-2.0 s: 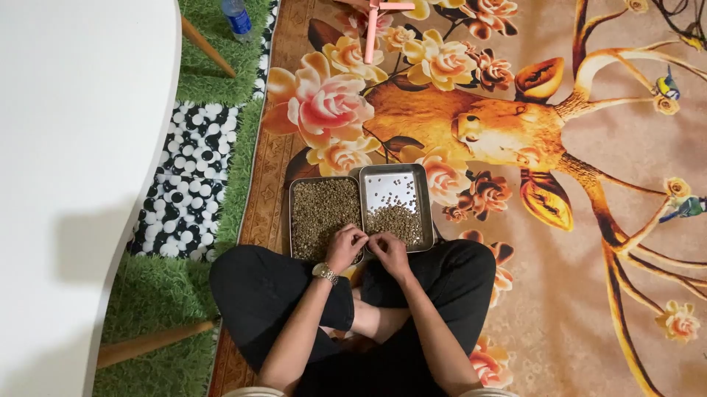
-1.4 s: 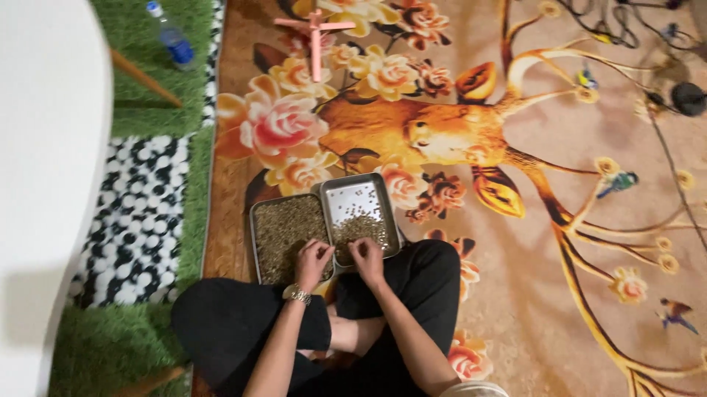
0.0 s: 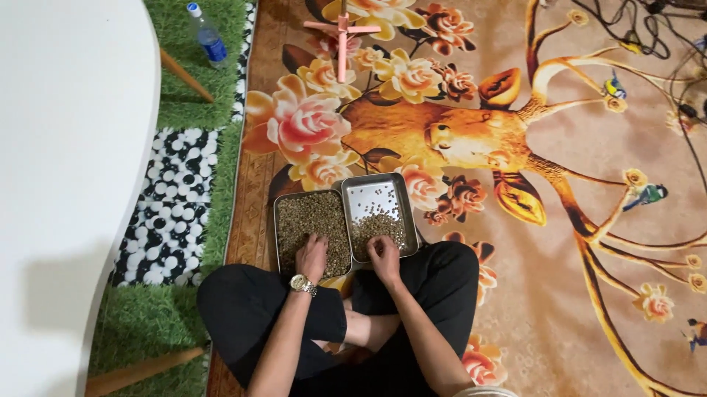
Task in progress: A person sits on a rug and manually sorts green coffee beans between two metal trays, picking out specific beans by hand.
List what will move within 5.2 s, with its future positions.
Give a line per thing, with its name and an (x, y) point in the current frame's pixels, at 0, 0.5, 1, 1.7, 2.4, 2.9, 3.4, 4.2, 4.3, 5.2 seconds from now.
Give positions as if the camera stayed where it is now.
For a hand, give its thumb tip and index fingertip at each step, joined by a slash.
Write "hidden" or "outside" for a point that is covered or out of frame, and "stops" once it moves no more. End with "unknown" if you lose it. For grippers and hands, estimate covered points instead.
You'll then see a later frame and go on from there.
pinch of green coffee beans: (371, 241) (366, 246) (356, 254) (374, 246) (369, 247) (359, 248) (359, 246) (361, 247) (361, 246) (354, 249)
left hand: (331, 242)/(326, 241) (337, 244)/(327, 249) (356, 264)/(349, 263) (337, 251)/(336, 247) (331, 244)/(331, 232) (351, 245)/(354, 243) (340, 247)/(340, 246) (309, 244)/(314, 229) (307, 239)/(313, 230) (355, 254)/(349, 253)
right hand: (368, 245)/(369, 244) (363, 247)/(364, 249) (356, 254)/(355, 259) (371, 247)/(376, 241) (365, 248)/(367, 249) (357, 246)/(356, 247) (359, 248)/(358, 247) (359, 247)/(362, 247) (359, 247)/(362, 247) (355, 249)/(357, 250)

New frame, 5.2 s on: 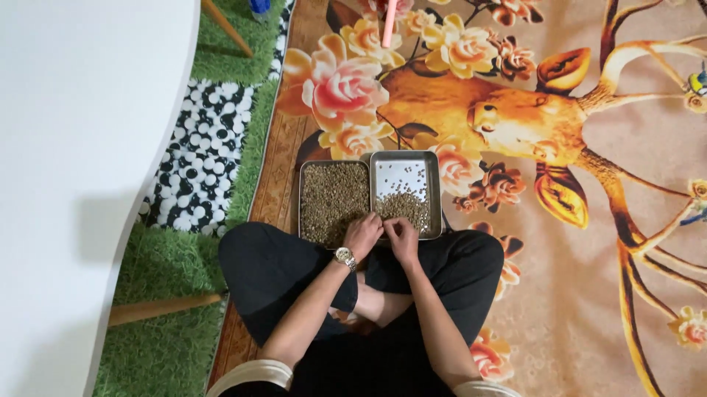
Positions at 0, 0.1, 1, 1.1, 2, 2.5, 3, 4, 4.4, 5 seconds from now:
left hand: (383, 228)/(377, 225) (387, 228)/(377, 226) (370, 224)/(360, 218) (370, 220)/(361, 218) (376, 234)/(368, 230) (380, 232)/(370, 229) (374, 237)/(372, 229) (363, 220)/(359, 218) (374, 229)/(367, 226) (354, 214)/(343, 203)
right hand: (384, 223)/(386, 224) (389, 221)/(392, 221) (394, 224)/(396, 222) (392, 224)/(395, 222) (374, 229)/(374, 232) (391, 221)/(392, 222) (373, 232)/(376, 232) (377, 227)/(380, 224) (376, 224)/(375, 229) (385, 225)/(385, 225)

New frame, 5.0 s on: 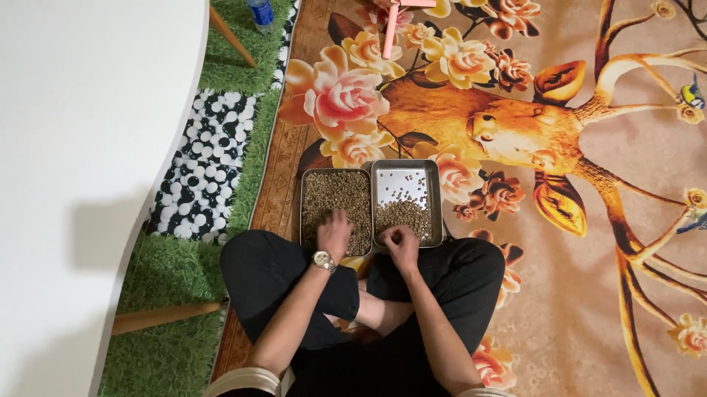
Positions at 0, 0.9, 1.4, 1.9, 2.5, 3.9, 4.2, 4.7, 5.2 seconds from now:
left hand: (355, 222)/(344, 212) (341, 216)/(338, 213) (377, 235)/(370, 236) (375, 238)/(369, 238) (374, 237)/(369, 235) (367, 230)/(367, 226) (378, 235)/(376, 231) (378, 236)/(377, 233) (374, 240)/(384, 227)

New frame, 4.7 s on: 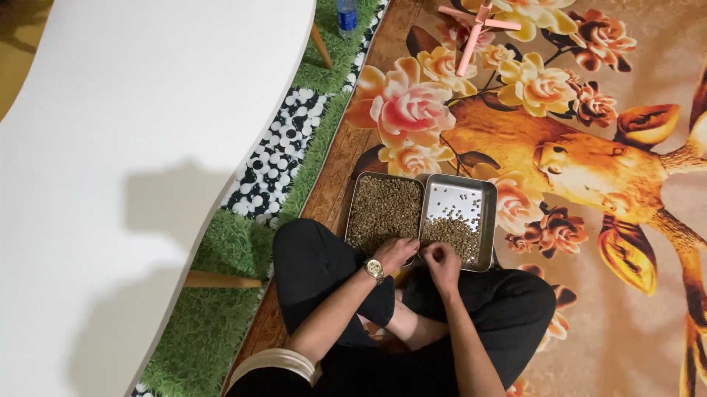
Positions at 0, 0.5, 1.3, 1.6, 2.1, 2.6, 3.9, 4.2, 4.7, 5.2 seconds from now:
left hand: (418, 250)/(418, 246) (415, 252)/(427, 241) (403, 253)/(418, 237) (406, 255)/(419, 238) (383, 236)/(383, 220) (388, 230)/(387, 225) (401, 237)/(396, 221) (380, 240)/(385, 222) (397, 231)/(388, 232) (396, 232)/(392, 234)
right hand: (427, 250)/(428, 249) (420, 249)/(421, 253) (410, 251)/(413, 252) (410, 251)/(413, 255) (424, 244)/(424, 243) (393, 251)/(398, 250) (418, 247)/(423, 247) (440, 253)/(449, 248) (434, 254)/(436, 253) (395, 234)/(398, 235)

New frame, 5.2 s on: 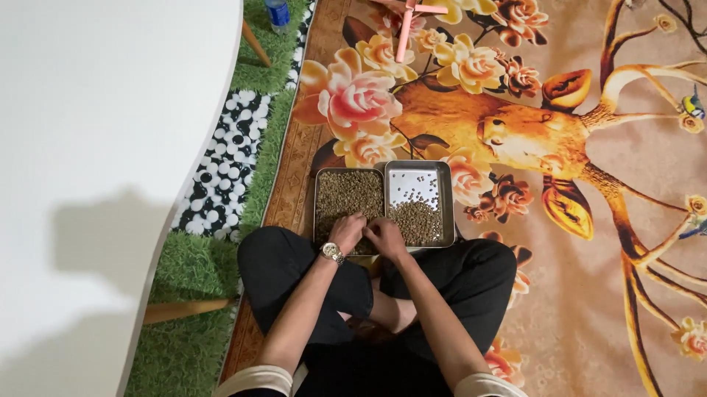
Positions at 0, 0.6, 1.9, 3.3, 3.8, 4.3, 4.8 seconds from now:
left hand: (365, 227)/(362, 229) (374, 230)/(367, 229) (358, 228)/(353, 228) (366, 235)/(362, 232) (341, 205)/(333, 208) (342, 209)/(336, 208) (344, 210)/(341, 203)
right hand: (364, 228)/(367, 229) (397, 226)/(413, 219) (373, 242)/(377, 237) (365, 229)/(368, 230) (381, 232)/(385, 227) (356, 206)/(352, 200) (349, 206)/(347, 202)

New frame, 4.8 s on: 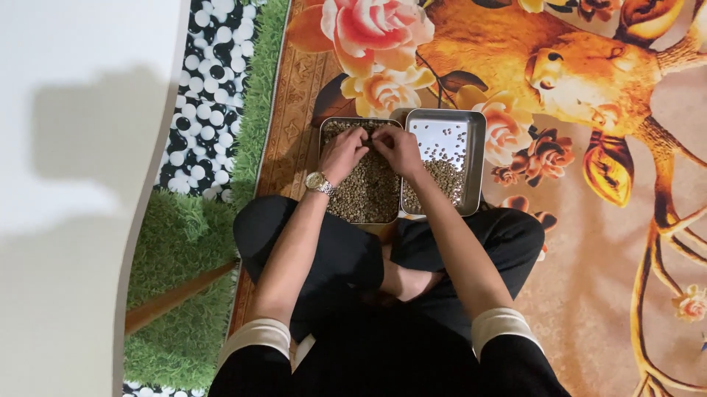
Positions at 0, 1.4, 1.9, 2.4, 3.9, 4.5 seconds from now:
left hand: (369, 147)/(366, 138) (414, 200)/(407, 192) (382, 150)/(373, 127) (370, 136)/(368, 140) (364, 153)/(372, 152) (419, 163)/(413, 174)
right hand: (375, 143)/(374, 137) (420, 195)/(418, 193) (439, 200)/(443, 194) (439, 200)/(441, 195) (438, 203)/(441, 199) (435, 205)/(438, 199)

